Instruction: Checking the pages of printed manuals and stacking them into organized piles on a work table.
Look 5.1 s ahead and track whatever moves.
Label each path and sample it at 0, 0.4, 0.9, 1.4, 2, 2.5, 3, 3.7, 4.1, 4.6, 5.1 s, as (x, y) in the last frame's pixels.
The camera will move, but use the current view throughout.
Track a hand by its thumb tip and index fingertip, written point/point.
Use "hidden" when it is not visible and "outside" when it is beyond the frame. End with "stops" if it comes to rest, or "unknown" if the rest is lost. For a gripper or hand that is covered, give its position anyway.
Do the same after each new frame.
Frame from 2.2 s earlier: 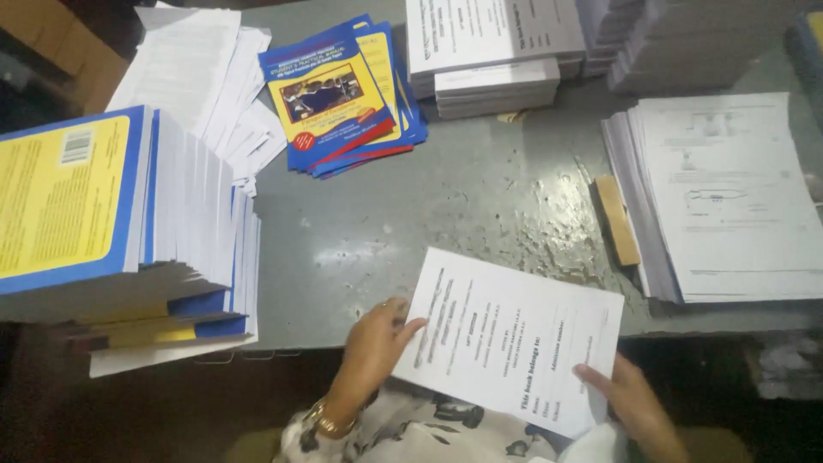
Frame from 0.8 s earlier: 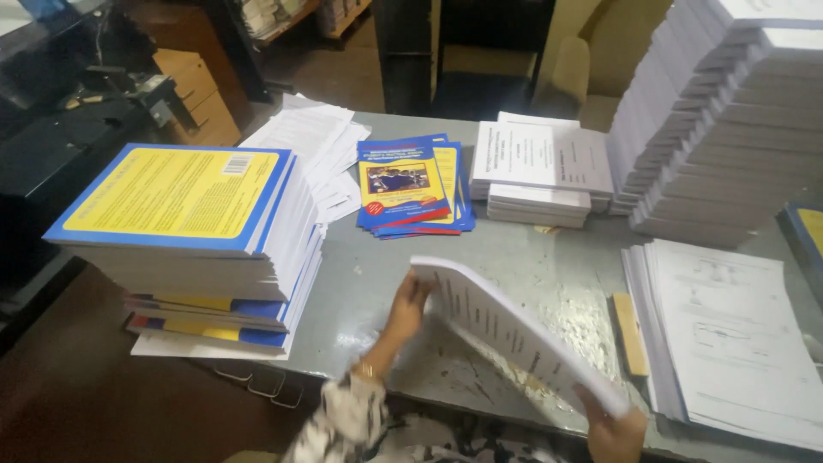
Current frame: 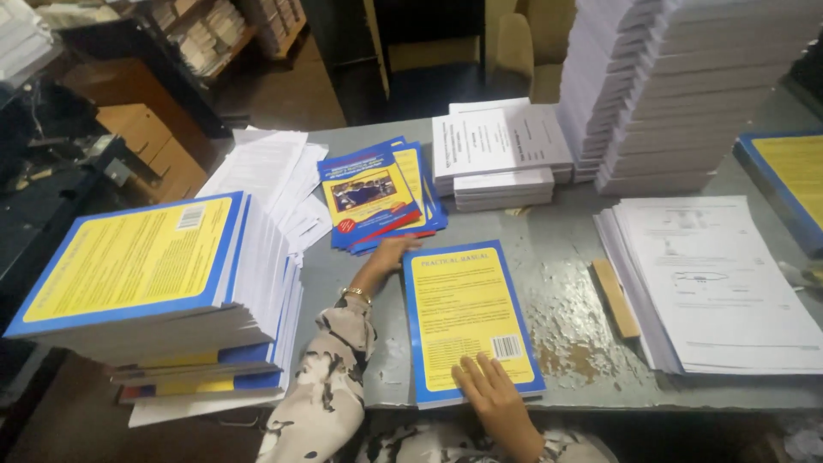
white block of manual pages: (471, 323) (469, 321) (468, 320) (432, 330) (461, 319) (440, 319) (450, 312) (437, 307) (477, 368) (484, 365) (486, 330)
yellow and blue back cover: (471, 322) (469, 319) (468, 317) (474, 314) (593, 291) (412, 127) (376, 190) stops
left hand: (416, 240)/(427, 249) (430, 264)/(429, 255) (428, 246)/(429, 243) (412, 309)/(434, 326) (460, 355)/(460, 323) (411, 355)/(414, 364) (419, 390)/(432, 406) (356, 345)/(376, 339) (392, 346)/(410, 341) (415, 350)/(413, 345) (400, 350)/(396, 336)
right hand: (475, 392)/(454, 369) (476, 390)/(451, 367) (444, 411)/(449, 367) (452, 410)/(458, 358) (648, 356)/(644, 372) (389, 212)/(371, 198) (397, 293)/(380, 260) (498, 344)/(486, 325) (546, 338)/(544, 333) (548, 357)/(548, 350) (550, 346)/(559, 335)

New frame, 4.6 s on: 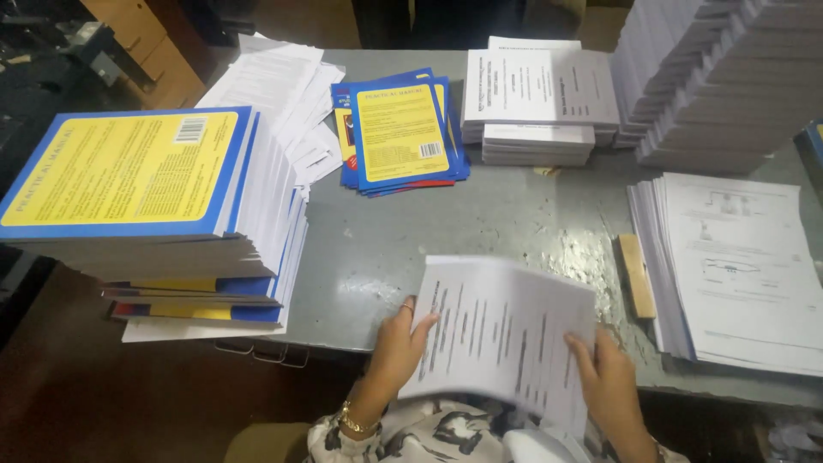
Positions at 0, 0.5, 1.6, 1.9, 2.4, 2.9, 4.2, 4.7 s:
white block of manual pages: (502, 337) (508, 302) (495, 315) (481, 305) (543, 80) (541, 70) (537, 83) (543, 87)
left hand: (432, 314)/(428, 308) (416, 312)/(411, 297) (401, 300)/(408, 282) (376, 274)/(391, 257) (374, 305)/(365, 290) (377, 309)/(365, 297) (375, 307)/(373, 301) (315, 294)/(310, 286)
right hand: (571, 338)/(570, 329) (572, 325)/(582, 314) (576, 333)/(565, 324) (560, 343)/(545, 324) (542, 144)/(548, 152) (534, 122)/(538, 131) (551, 134)/(542, 139) unknown

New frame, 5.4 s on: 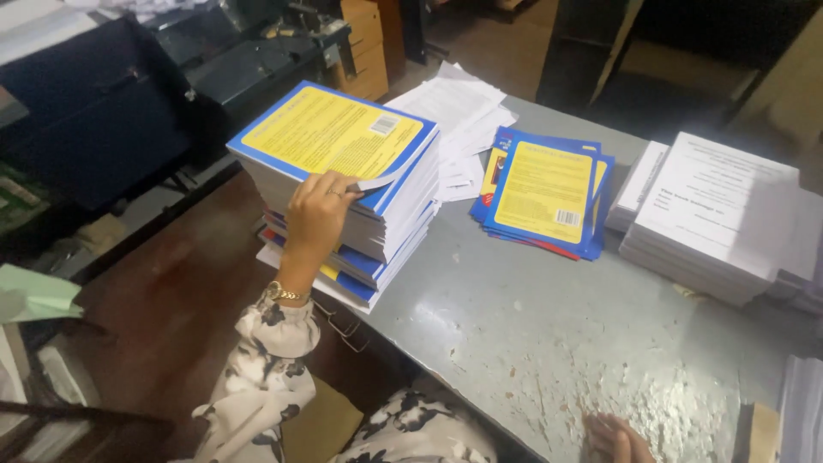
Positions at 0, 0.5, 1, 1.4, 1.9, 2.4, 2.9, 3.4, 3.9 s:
white block of manual pages: (334, 139) (410, 280) (511, 443) (561, 435) (616, 385) (600, 404) (605, 396) (593, 388) (588, 383)
blue front cover with photo: hidden hidden (510, 456) (560, 435) (608, 389) (597, 411) (604, 396) (592, 386) (590, 381)
yellow and blue back cover: (332, 135) (408, 272) hidden hidden hidden hidden hidden hidden hidden
left hand: (358, 193)/(355, 180) (435, 388)/(429, 353) (443, 276)/(508, 343) (502, 358)/(504, 349) (504, 334)/(501, 315) (493, 349)/(497, 337) (516, 309)/(523, 302) (593, 298)/(596, 295) outside/(565, 455)
right hand: (619, 434)/(597, 423) (457, 401)/(496, 386) (618, 451)/(621, 431) outside/(662, 459) outside outside outside/(657, 462) (566, 457)/(569, 457) outside

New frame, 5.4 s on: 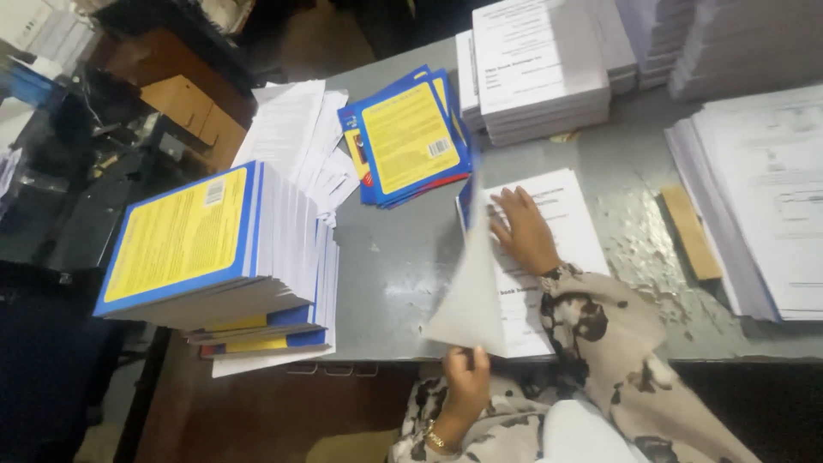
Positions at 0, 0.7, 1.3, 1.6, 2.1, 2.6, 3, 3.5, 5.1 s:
white block of manual pages: (540, 264) (534, 257) (514, 267) (530, 273) (536, 265) (573, 351) (560, 322) (551, 292) (526, 278)
blue front cover with photo: (471, 270) (387, 285) (380, 193) (384, 135) (391, 143) stops
left hand: (480, 349)/(479, 352) (393, 348)/(384, 343) (383, 236)/(380, 206) (401, 165)/(409, 138) (504, 227)/(490, 187) (481, 350)/(459, 373) (469, 372)/(464, 365) (442, 310)/(438, 293) (474, 226)/(471, 198)
right hand: (493, 222)/(493, 197) (480, 232)/(484, 201) (492, 293)/(479, 281) (534, 402)/(519, 349) (560, 374)/(532, 331) (653, 390)/(656, 379) (634, 360)/(644, 338) (609, 306)/(644, 278) (549, 354)/(511, 331)

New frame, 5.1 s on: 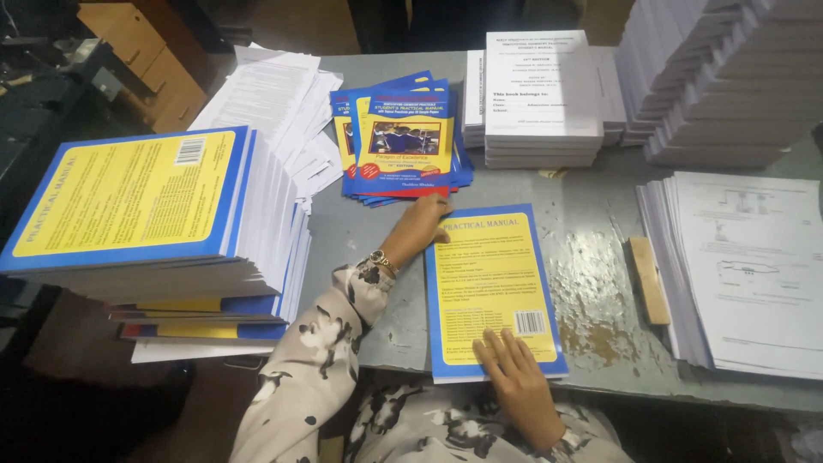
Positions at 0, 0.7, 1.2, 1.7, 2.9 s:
white block of manual pages: (494, 295) (440, 277) (480, 281) (470, 281) (510, 286)
yellow and blue back cover: (494, 292) (491, 286) (612, 256) (569, 94) (403, 134)
left hand: (452, 238)/(453, 210) (425, 235)/(457, 270) (497, 343)/(495, 306) (448, 319)/(452, 336) (399, 293)/(375, 256)
right hand: (503, 369)/(475, 344) (449, 389)/(474, 331) (674, 365)/(674, 370) (540, 128)/(539, 101) (574, 330)/(568, 304)

